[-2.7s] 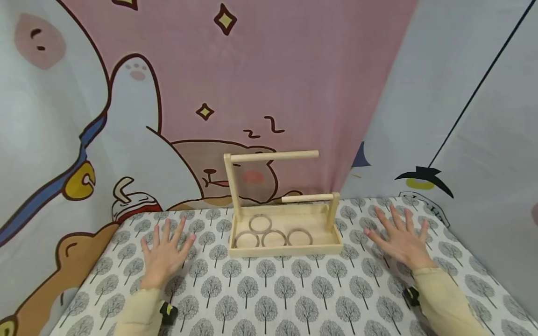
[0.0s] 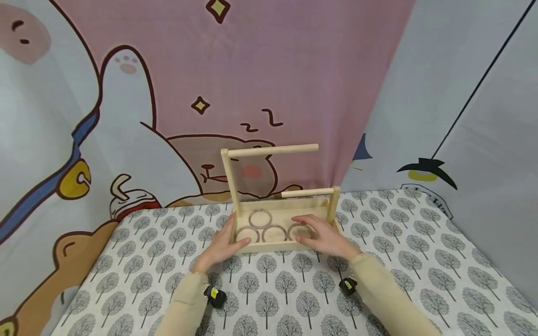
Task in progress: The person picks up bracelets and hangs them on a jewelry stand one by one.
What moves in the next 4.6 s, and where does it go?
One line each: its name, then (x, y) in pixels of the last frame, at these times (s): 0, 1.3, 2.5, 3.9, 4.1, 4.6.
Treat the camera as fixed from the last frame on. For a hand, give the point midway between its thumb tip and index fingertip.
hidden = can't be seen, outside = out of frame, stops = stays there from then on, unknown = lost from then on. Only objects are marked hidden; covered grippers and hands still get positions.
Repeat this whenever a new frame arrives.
translucent pale pink bangle: (300, 234) (301, 233) (300, 228) (277, 226) (272, 225) (267, 220)
right hand: (301, 230) (299, 231) (299, 232) (277, 229) (274, 226) (269, 219)

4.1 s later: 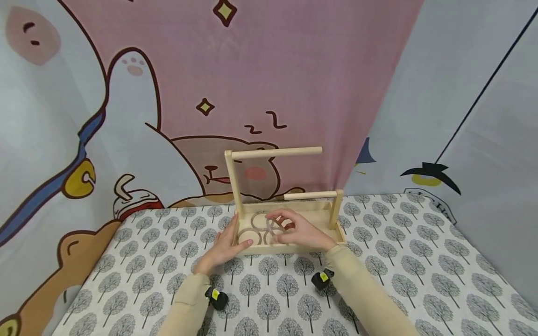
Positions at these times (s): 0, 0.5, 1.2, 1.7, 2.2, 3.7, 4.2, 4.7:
translucent pale pink bangle: (274, 227) (270, 221) (281, 204) (301, 192) (320, 179) (316, 152) (305, 151) (294, 150)
right hand: (277, 228) (272, 221) (285, 202) (305, 187) (324, 174) (320, 147) (311, 147) (298, 147)

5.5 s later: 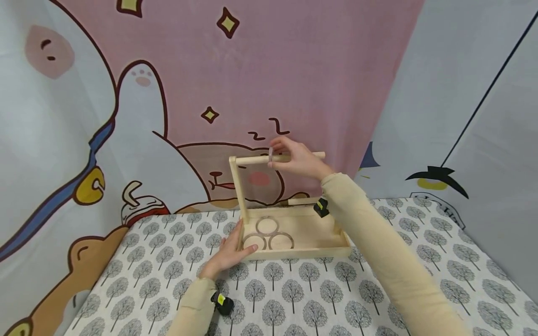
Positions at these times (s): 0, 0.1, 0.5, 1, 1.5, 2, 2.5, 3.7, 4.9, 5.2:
translucent pale pink bangle: (271, 158) (266, 159) (256, 165) stops
right hand: (275, 156) (270, 156) (261, 162) (261, 163) (266, 158) (274, 159) (280, 162) (300, 183) (272, 212) (268, 219)

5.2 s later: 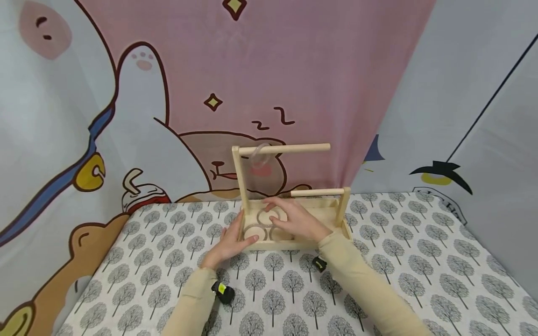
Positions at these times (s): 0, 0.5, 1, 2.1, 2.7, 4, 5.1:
translucent pale pink bangle: (282, 234) (282, 234) (282, 234) (282, 234) (282, 234) (281, 228) (265, 225)
right hand: (271, 211) (271, 217) (273, 223) (281, 233) (281, 233) (280, 226) (268, 222)

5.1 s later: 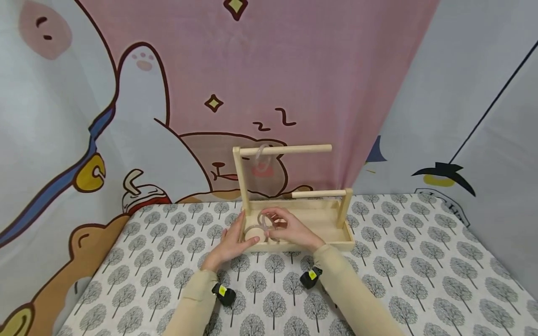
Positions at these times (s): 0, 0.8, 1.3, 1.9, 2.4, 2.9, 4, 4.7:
translucent pale pink bangle: (266, 227) (269, 216) (278, 214) (292, 219) (300, 218) (318, 207) (344, 180) (338, 164)
right hand: (269, 224) (272, 213) (280, 210) (293, 215) (302, 213) (321, 202) (349, 177) (344, 158)

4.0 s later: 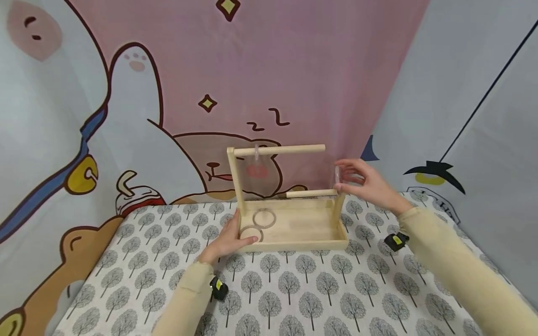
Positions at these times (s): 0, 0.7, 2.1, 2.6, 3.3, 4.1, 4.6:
translucent pale pink bangle: (337, 179) (332, 164) (315, 150) (305, 148) (291, 149) (282, 156) (282, 156)
right hand: (343, 176) (337, 157) (319, 145) (310, 143) (294, 145) (286, 153) (285, 153)

